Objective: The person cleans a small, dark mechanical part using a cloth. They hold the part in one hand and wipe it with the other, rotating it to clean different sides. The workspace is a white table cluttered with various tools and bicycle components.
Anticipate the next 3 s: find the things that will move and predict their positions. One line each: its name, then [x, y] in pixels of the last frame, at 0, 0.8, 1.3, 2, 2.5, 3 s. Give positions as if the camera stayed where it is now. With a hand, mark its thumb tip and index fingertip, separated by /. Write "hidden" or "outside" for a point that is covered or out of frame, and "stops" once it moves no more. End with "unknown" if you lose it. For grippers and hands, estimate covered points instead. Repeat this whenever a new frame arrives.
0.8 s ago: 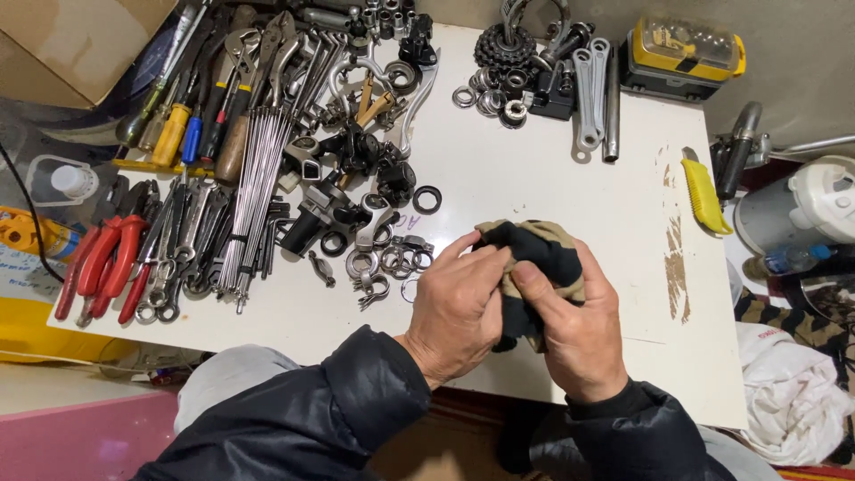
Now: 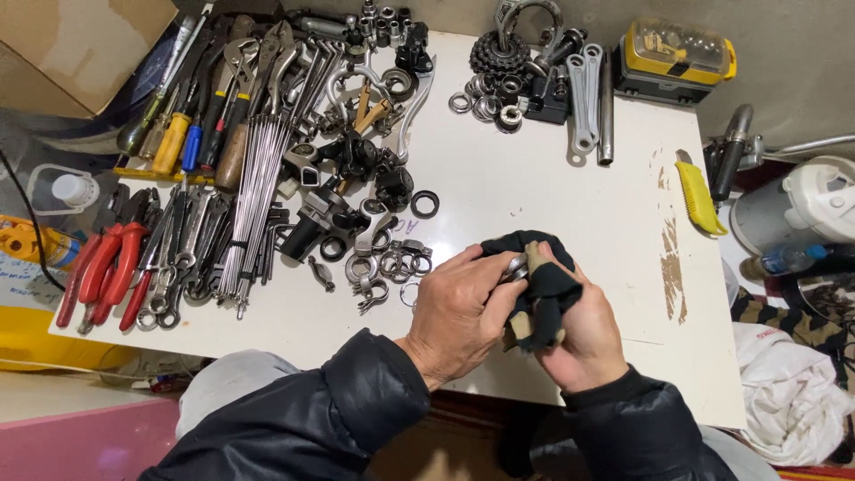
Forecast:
small metal bicycle part: [514, 269] hidden hidden [524, 278] stops
left hand: [516, 278]/[520, 260] [499, 289]/[503, 298] [513, 289]/[518, 270] [531, 292]/[531, 269] stops
right hand: [536, 241]/[526, 255] [532, 252]/[538, 271] [532, 236]/[533, 267] [544, 243]/[544, 269] [544, 250]/[549, 260] [546, 249]/[546, 252]

